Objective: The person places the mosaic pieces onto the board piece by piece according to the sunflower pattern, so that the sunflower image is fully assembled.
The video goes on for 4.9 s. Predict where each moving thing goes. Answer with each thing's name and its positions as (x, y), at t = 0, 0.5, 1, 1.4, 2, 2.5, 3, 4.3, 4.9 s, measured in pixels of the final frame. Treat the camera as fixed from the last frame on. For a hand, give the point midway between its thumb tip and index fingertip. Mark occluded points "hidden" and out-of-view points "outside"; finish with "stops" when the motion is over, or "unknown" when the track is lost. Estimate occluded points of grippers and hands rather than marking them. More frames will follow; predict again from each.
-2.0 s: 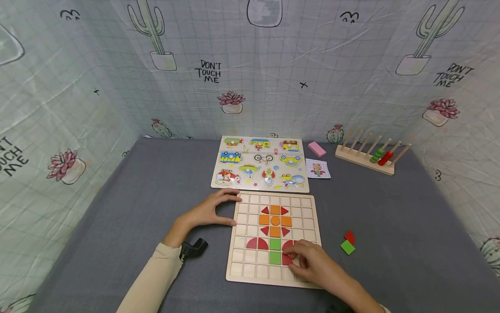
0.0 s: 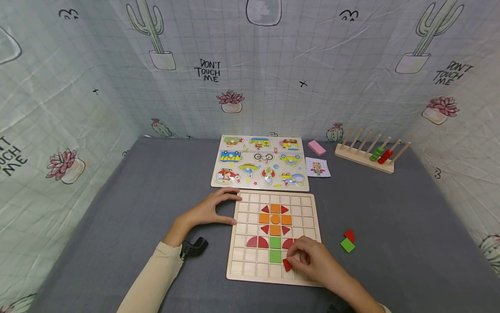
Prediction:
right hand: (286, 261) (286, 266) (284, 263) (282, 264) (282, 265) (284, 254) (285, 252) (343, 229) (347, 238)

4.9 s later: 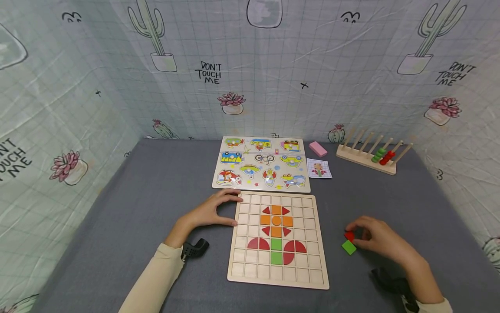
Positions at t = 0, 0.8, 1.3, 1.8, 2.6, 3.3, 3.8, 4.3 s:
red quarter-circle mosaic piece: (350, 236) (344, 228) (342, 228) (340, 227) (311, 230) (277, 247) (263, 259) (263, 258)
right hand: (348, 239) (341, 230) (339, 231) (337, 230) (308, 233) (274, 252) (261, 263) (258, 265)

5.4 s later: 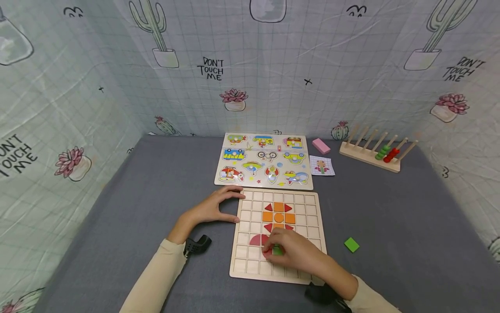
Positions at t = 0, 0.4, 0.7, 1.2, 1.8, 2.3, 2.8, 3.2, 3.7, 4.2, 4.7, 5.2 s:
green square mosaic piece: (352, 245) (352, 245) (352, 245) (352, 245) (351, 245) (349, 242) (340, 233) (335, 230) (325, 235) (305, 252) (285, 272) hidden
right hand: (264, 257) (277, 249) (295, 243) (323, 229) (342, 242) (344, 246) (336, 235) (332, 231) (322, 239) (300, 257) (282, 278) unknown

